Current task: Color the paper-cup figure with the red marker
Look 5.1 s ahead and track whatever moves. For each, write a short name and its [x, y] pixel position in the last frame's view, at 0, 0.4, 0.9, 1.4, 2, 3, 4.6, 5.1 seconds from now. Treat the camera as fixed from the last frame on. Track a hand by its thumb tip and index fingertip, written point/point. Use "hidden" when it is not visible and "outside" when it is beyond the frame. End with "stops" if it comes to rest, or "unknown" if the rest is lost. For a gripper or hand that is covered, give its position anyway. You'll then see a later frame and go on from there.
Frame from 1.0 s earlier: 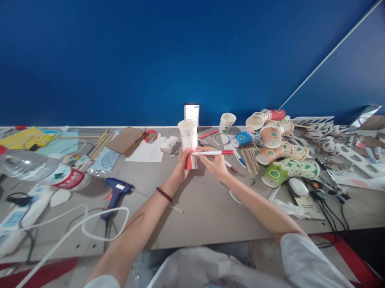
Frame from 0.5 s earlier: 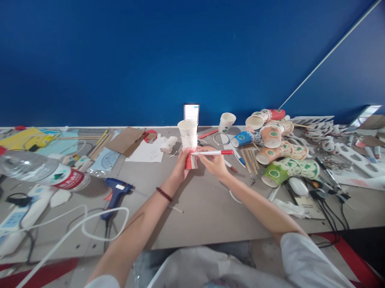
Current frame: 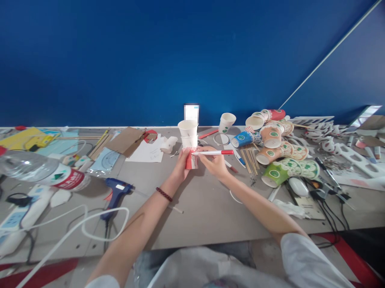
right hand: [199, 155]/[198, 153] [200, 157]/[199, 158] [199, 155]/[198, 153] [199, 155]/[197, 152] [201, 159]/[199, 162] [201, 160]/[199, 163] [199, 155]/[198, 153] [199, 154]/[198, 153]

